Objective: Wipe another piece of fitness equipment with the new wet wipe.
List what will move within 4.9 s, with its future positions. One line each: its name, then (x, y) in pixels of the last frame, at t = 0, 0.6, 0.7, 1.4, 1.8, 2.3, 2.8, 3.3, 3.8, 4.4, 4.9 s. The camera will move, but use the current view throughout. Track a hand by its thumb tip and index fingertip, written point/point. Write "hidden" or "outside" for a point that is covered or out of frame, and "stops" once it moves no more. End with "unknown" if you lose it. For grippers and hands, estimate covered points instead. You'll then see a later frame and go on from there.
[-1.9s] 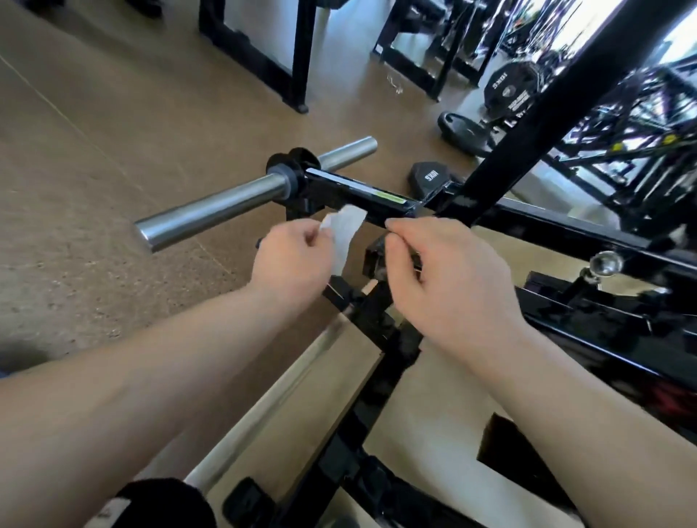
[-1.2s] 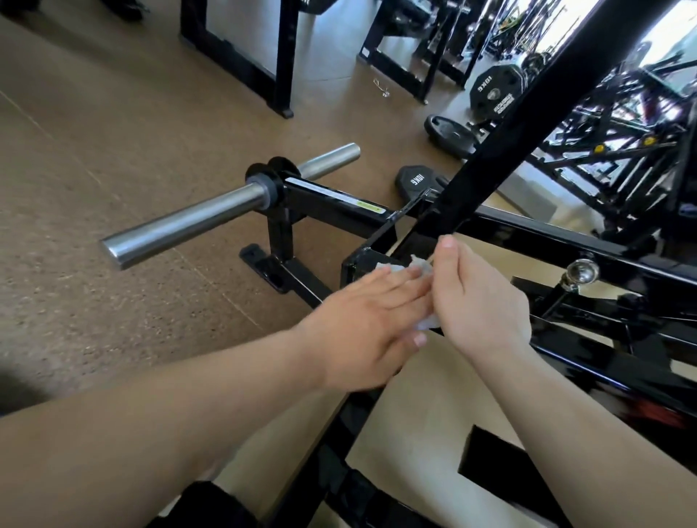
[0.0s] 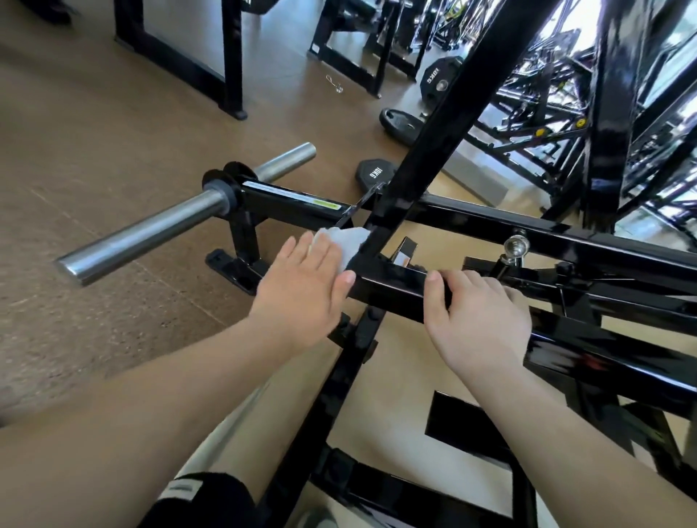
white wet wipe: (339, 246) (374, 265) (380, 277) (375, 289) (315, 275) (452, 324) (450, 319) (310, 261) (237, 320) (73, 277) (138, 256)
left hand: (343, 272)/(336, 249) (382, 323)/(375, 270) (363, 328)/(363, 272) (305, 322)/(283, 289) (304, 333)/(287, 301) (320, 355)/(314, 323) (317, 359)/(305, 321) (271, 355)/(268, 320) (209, 298)/(233, 305) (24, 263)/(12, 247) (106, 230)/(103, 249)
right hand: (441, 275)/(434, 293) (403, 297)/(382, 266) (394, 292)/(389, 267) (379, 281)/(401, 256) (313, 274)/(319, 231) (459, 319)/(513, 306) (456, 314)/(514, 301) (311, 263)/(337, 238) (234, 316)/(253, 275) (70, 250)/(78, 233) (120, 218)/(143, 235)

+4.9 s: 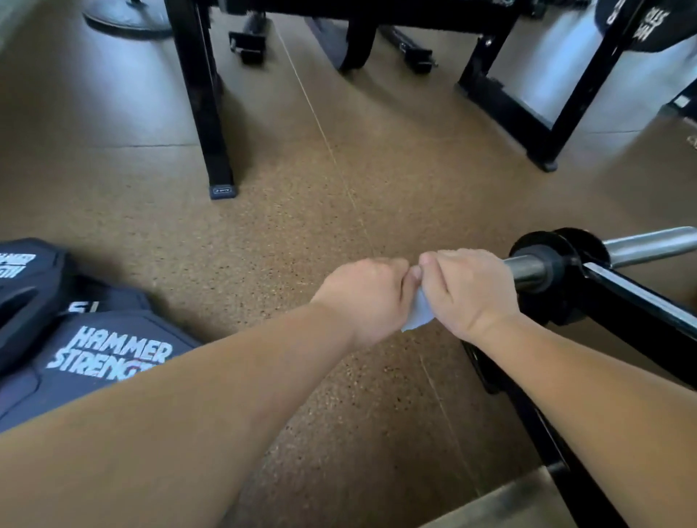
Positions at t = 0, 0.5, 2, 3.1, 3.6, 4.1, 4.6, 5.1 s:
white wet wipe: (420, 307) (418, 296) (463, 284) (414, 288) (467, 302) (518, 406) (512, 384) (530, 399)
left hand: (412, 270)/(396, 287) (413, 258)/(398, 255) (378, 267)/(379, 264) (391, 269)/(396, 262) (410, 282)/(434, 256) (420, 404)/(422, 388) (401, 430)/(399, 370) (403, 434)/(401, 370)
right hand: (427, 258)/(436, 284) (426, 255)/(438, 285) (488, 259)/(479, 267) (432, 276)/(430, 260) (480, 304)/(479, 288) (535, 397)/(540, 389) (517, 381)/(546, 367) (525, 401)/(567, 393)

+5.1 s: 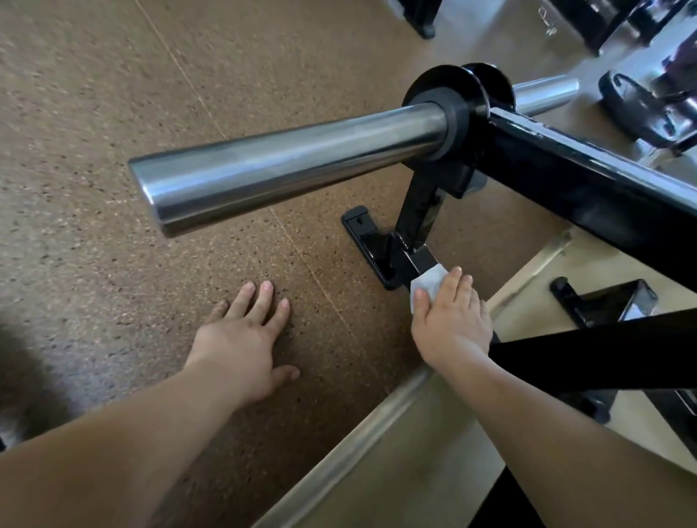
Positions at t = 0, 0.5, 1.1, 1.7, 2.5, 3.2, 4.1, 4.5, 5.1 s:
white wet wipe: (429, 287) (446, 295) (439, 289) (431, 262) (420, 277) (428, 286) (411, 200) (411, 230) (410, 211)
left hand: (302, 363)/(290, 291) (303, 363)/(289, 291) (302, 362)/(289, 291) (303, 363)/(289, 292) (301, 363)/(287, 293) (298, 366)/(286, 295) (291, 339)/(284, 292) stops
right hand: (425, 291)/(461, 273) (434, 299)/(487, 294) (422, 296)/(473, 272) (400, 296)/(404, 257) (410, 336)/(403, 289) (402, 335)/(407, 288) (386, 253)/(399, 197) (372, 270)/(390, 212) (375, 247)/(398, 190)

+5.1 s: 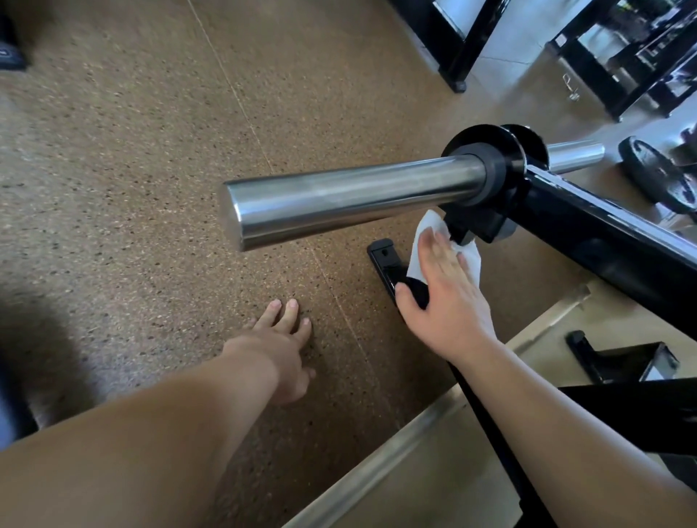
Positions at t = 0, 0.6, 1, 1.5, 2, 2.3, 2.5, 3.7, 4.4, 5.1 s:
white wet wipe: (440, 249) (396, 297) (559, 196) (620, 183) (666, 208) (547, 167) (649, 198) (643, 232) (609, 212) (610, 185)
left hand: (312, 365)/(310, 313) (342, 337)/(336, 323) (470, 239)/(458, 264) (454, 187)/(446, 131) (448, 190)/(449, 126) (447, 192)/(449, 128) (445, 190)/(448, 131) (454, 175)/(444, 138) stops
right hand: (402, 280)/(429, 229) (361, 338)/(364, 277) (496, 251)/(508, 164) (576, 192)/(562, 208) (598, 222)/(584, 241) (560, 174)/(541, 169) (575, 214)/(586, 174) (651, 234)/(675, 194) (597, 212)/(613, 181) (604, 234)/(562, 179)

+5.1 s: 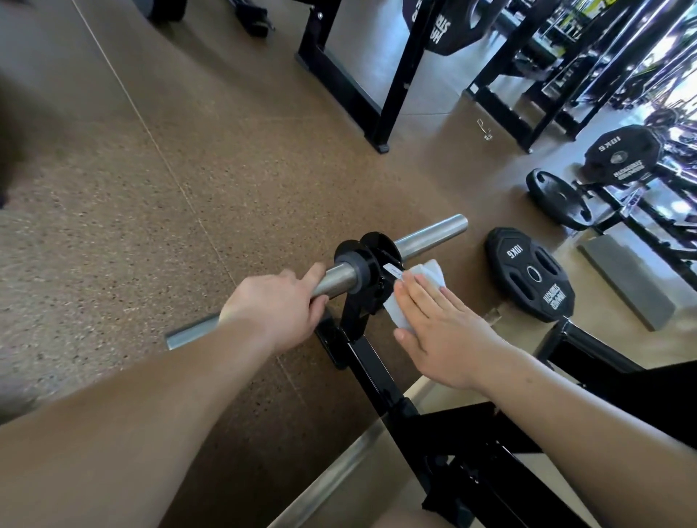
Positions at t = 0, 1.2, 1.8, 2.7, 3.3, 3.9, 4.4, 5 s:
white wet wipe: (415, 291) (472, 353) (390, 274) (375, 248) (428, 245) (394, 234) (416, 224) (454, 222)
left hand: (326, 289)/(321, 257) (327, 287)/(319, 260) (328, 288)/(323, 258) (328, 290)/(323, 259) (329, 284)/(321, 263) (381, 254)/(369, 232) (381, 250)/(354, 221) (386, 250)/(352, 218)
right hand: (402, 330)/(399, 279) (476, 319)/(441, 363) (386, 290)/(393, 251) (344, 275)/(348, 230) (393, 267)/(416, 210) (399, 224)/(401, 202) (396, 232)/(384, 248) (422, 222)/(418, 222)

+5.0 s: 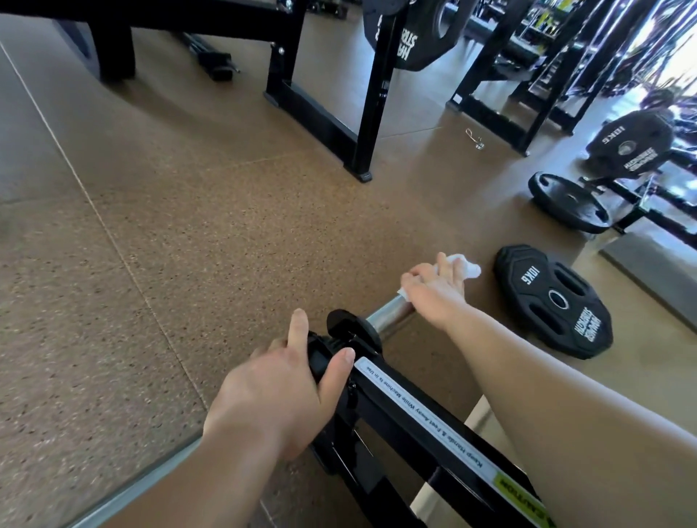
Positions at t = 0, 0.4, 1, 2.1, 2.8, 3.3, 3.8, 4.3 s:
white wet wipe: (449, 271) (434, 278) (402, 295) (403, 292) (429, 285) (439, 272) (403, 298) (335, 305)
left hand: (351, 349)/(305, 298) (350, 350)/(307, 299) (350, 350)/(305, 301) (348, 348)/(304, 304) (350, 349)/(306, 304) (349, 349)/(305, 305) (349, 346)/(306, 308) (325, 331)/(305, 320)
right hand: (408, 276)/(404, 273) (416, 268)/(407, 267) (394, 281)/(436, 271) (377, 298)/(360, 300) (397, 281)/(387, 279) (413, 271)/(431, 254) (391, 284)/(377, 302) (346, 307)/(337, 313)

